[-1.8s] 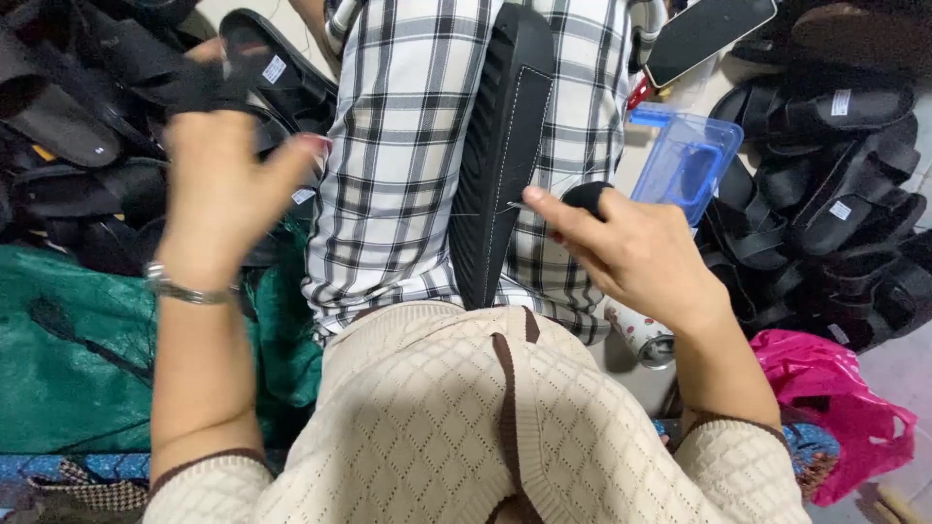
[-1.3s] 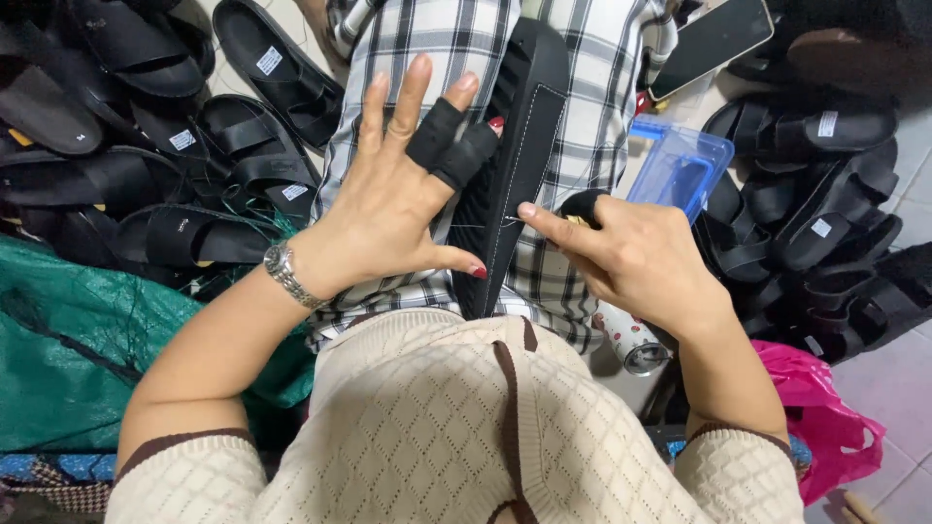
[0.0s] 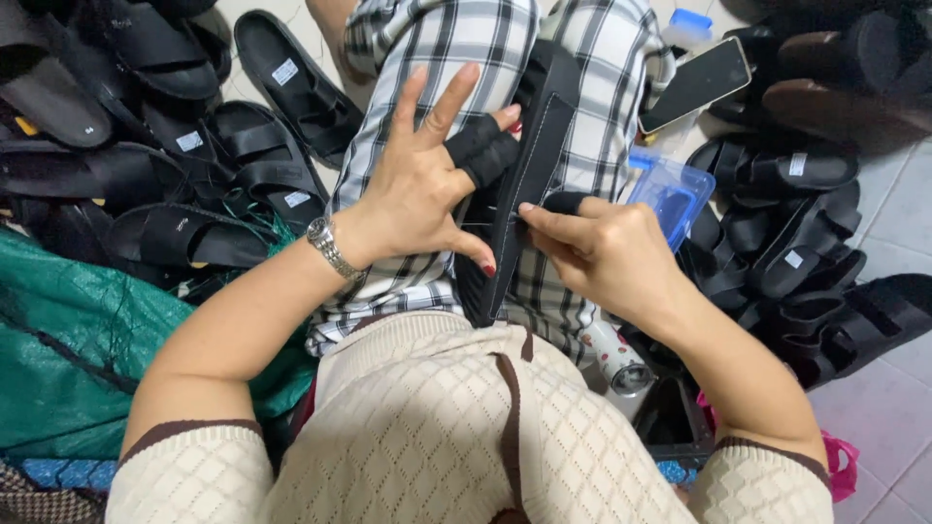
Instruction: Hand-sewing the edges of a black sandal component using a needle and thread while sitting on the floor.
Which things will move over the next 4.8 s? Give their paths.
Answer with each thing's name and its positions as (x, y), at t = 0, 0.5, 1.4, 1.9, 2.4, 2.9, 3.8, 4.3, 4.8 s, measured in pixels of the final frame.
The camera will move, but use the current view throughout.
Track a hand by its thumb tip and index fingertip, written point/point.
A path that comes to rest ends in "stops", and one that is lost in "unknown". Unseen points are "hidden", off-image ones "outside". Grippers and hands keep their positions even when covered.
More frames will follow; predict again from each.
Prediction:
wooden-handled sewing awl: (561, 221) (574, 242) (592, 244) (604, 246) (555, 259) (678, 260) (626, 199) (591, 209) (567, 219)
thin white thread: (478, 226) (474, 236) (527, 235) (523, 235) (525, 230) (530, 227) (533, 227) (522, 218) (504, 222)
left hand: (498, 287)/(506, 138) (434, 254)/(429, 242) (514, 277)/(489, 236) (530, 282)/(489, 190) (486, 256)/(472, 217) (430, 197)/(420, 141) (505, 243)/(448, 228) (479, 304)/(431, 306) (506, 340)/(484, 275)
right hand: (538, 235)/(526, 205) (630, 219)/(617, 227) (617, 296)/(579, 260) (549, 254)/(572, 228) (563, 259)/(558, 239) (652, 233)/(662, 203) (591, 186)/(577, 196) (562, 180)/(577, 171) (525, 214)/(551, 185)

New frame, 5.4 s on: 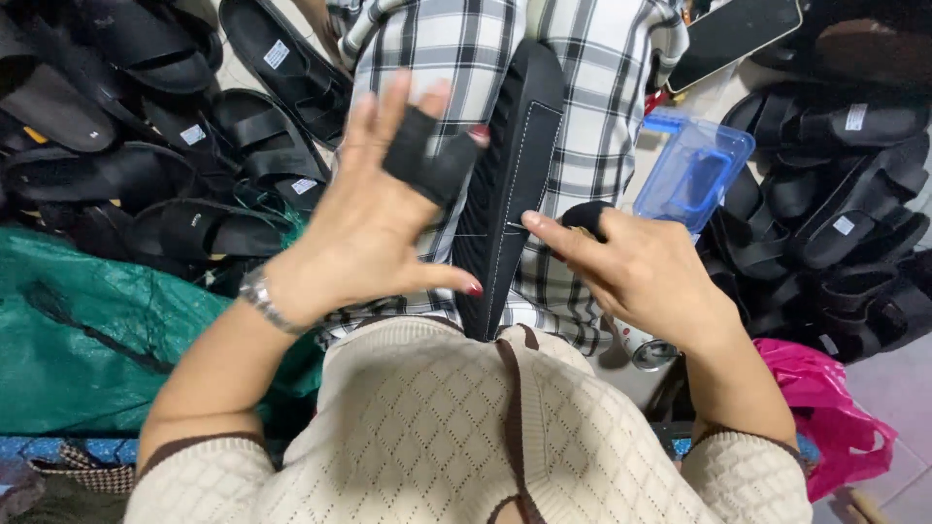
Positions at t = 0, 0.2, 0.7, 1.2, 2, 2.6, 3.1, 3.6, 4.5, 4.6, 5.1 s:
wooden-handled sewing awl: (577, 231) (578, 228) (575, 231) (546, 229) (532, 234) (620, 264) (561, 266) (580, 238) (616, 186) (617, 184) (591, 227)
thin white thread: (478, 234) (478, 234) (478, 234) (478, 234) (490, 235) (524, 240) (530, 223) (520, 223) (525, 220) (528, 221) (482, 224)
left hand: (471, 294)/(482, 131) (480, 296)/(501, 128) (494, 301)/(507, 135) (483, 297)/(502, 126) (488, 265)/(485, 238) (498, 285)/(446, 215) (474, 241)/(462, 203) (282, 178)/(243, 125) (452, 295)/(414, 322) (447, 302)/(406, 329) (446, 237)/(410, 81)
right hand: (570, 256)/(535, 219) (571, 250)/(532, 217) (586, 260)/(534, 216) (541, 241)/(522, 211) (544, 241)/(538, 226) (561, 268)/(585, 243) (585, 242)/(569, 236) unknown

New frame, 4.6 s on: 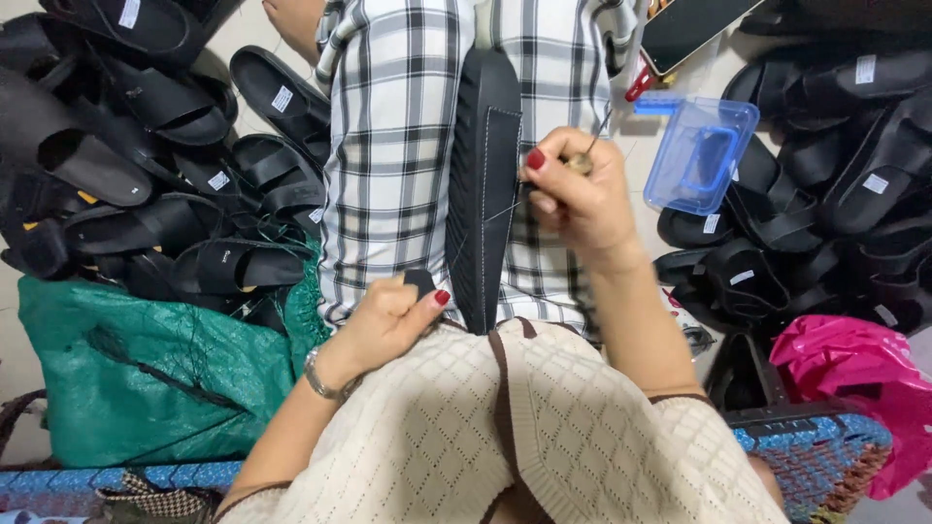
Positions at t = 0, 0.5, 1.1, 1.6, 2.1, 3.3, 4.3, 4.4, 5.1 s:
wooden-handled sewing awl: (580, 163) (562, 209) (555, 208) (514, 208) (509, 207) (532, 237) (607, 229) (597, 194) (586, 197)
thin white thread: (502, 211) (458, 220) (458, 220) (458, 220) (466, 213) (501, 209) (496, 211) (495, 218) (504, 200)
left hand: (439, 300)/(402, 330) (428, 237)/(370, 95) (480, 270)/(472, 125) (461, 258)/(439, 162) (470, 246)/(462, 219) (478, 254)/(442, 185) (434, 303)/(455, 294) (444, 248)/(459, 229) (259, 179)/(227, 196)
right hand: (537, 150)/(537, 166) (557, 227)/(514, 199) (563, 240)/(512, 196) (514, 219)/(520, 198) (520, 215)/(513, 200) (557, 212)/(542, 196) (546, 238)/(539, 248) (545, 222)/(540, 231) (600, 193)/(556, 165)

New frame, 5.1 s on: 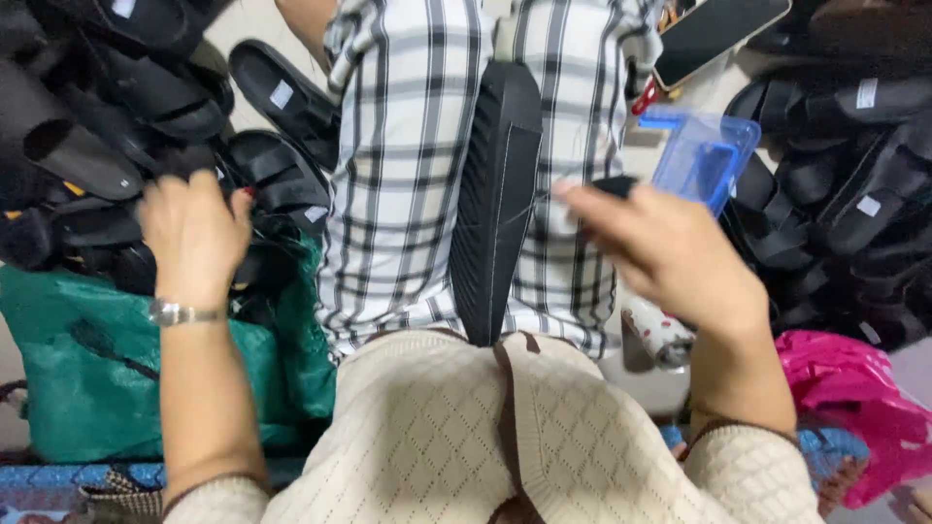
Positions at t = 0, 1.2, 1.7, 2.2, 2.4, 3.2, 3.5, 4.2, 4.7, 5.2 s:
wooden-handled sewing awl: (597, 221) (540, 226) (520, 221) (523, 218) (522, 217) (627, 236) (641, 200) (611, 265) (557, 241) (620, 238)
thin white thread: (513, 217) (461, 227) (474, 224) (468, 232) (477, 225) (518, 230) (525, 223) (522, 232) (519, 220) (519, 221)
left hand: (262, 184)/(228, 200) (478, 289)/(478, 138) (463, 239)/(465, 217) (450, 241)/(458, 216) (482, 255)/(479, 229) (493, 269)/(457, 189) (499, 268)/(466, 192) (500, 268)/(472, 195) (460, 228)/(461, 205) (428, 233)/(400, 213)
right hand: (611, 217)/(570, 188) (521, 238)/(514, 204) (530, 231)/(526, 218) (539, 233)/(521, 216) (541, 233)/(520, 213) (567, 256)/(578, 232) (586, 222)/(604, 185) (545, 280)/(548, 268) (566, 212)/(555, 195) (588, 231)/(608, 170)

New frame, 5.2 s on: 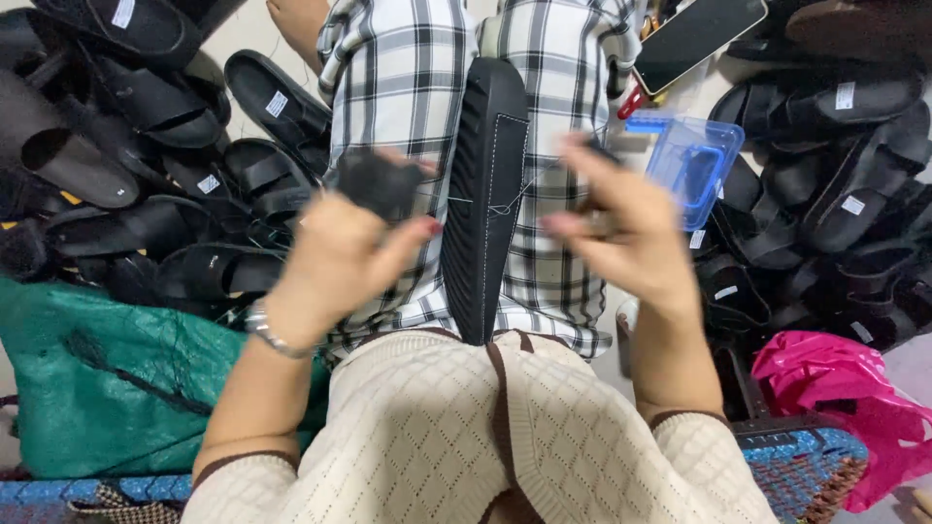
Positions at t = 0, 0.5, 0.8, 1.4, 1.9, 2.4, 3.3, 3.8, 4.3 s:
wooden-handled sewing awl: (600, 221) (605, 163) (599, 149) (584, 208) (619, 184) (633, 179) (563, 201) (523, 196) (528, 196)
thin white thread: (502, 207) (495, 211) (509, 201) (486, 205) (467, 208) stops
left hand: (414, 219)/(387, 201) (461, 230)/(429, 190) (439, 293)/(410, 313) (412, 223)/(405, 159) (516, 345)/(546, 282) (484, 423)/(515, 373) (472, 265)/(472, 107) (476, 264)/(471, 101) (431, 238)/(448, 209)
right hand: (570, 216)/(587, 155) (572, 184)/(570, 188) (556, 136)/(563, 140) (593, 217)/(598, 202) (618, 168)/(621, 156) (625, 177)/(624, 128) (561, 231)/(511, 183) (517, 213)/(498, 179) (519, 204)/(517, 188)

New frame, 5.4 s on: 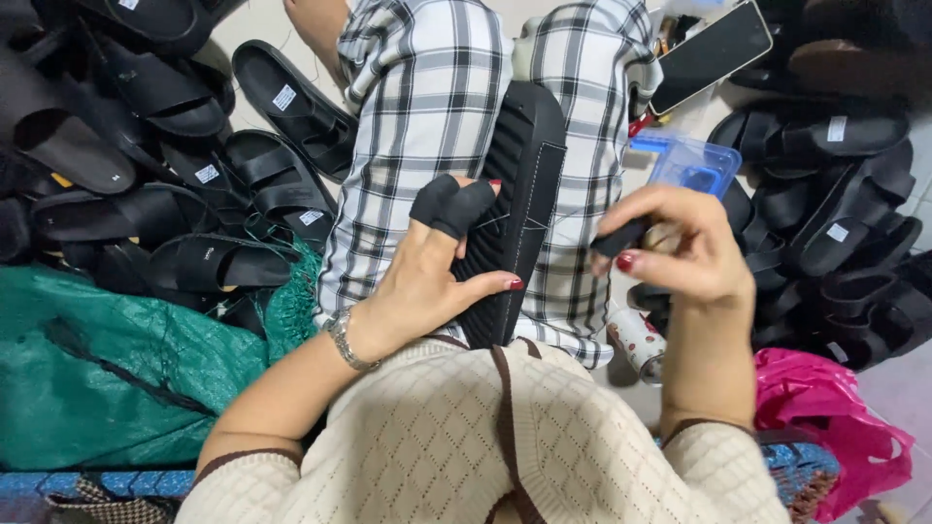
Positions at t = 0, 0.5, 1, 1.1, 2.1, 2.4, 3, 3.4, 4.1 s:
wooden-handled sewing awl: (652, 237) (727, 249) (615, 247) (616, 246) (676, 208) (582, 216) (596, 198) (581, 212) (534, 204)
thin white thread: (534, 224) (523, 212) (525, 221) (521, 222) (521, 212) (486, 215) stops
left hand: (512, 280)/(491, 191) (403, 210)/(396, 213) (453, 270)/(423, 268) (460, 317)/(472, 298) (298, 183)/(256, 211) (484, 267)/(494, 118) (507, 274)/(507, 116) (508, 276)/(515, 121) (461, 244)/(470, 221)
right hand: (617, 249)/(603, 231) (695, 196)/(698, 197) (570, 242)/(569, 227) (569, 255)/(570, 254) (662, 188)/(649, 153) (582, 232)/(549, 194) (593, 216)/(545, 192) (591, 247)/(539, 194) (547, 213)/(545, 207)

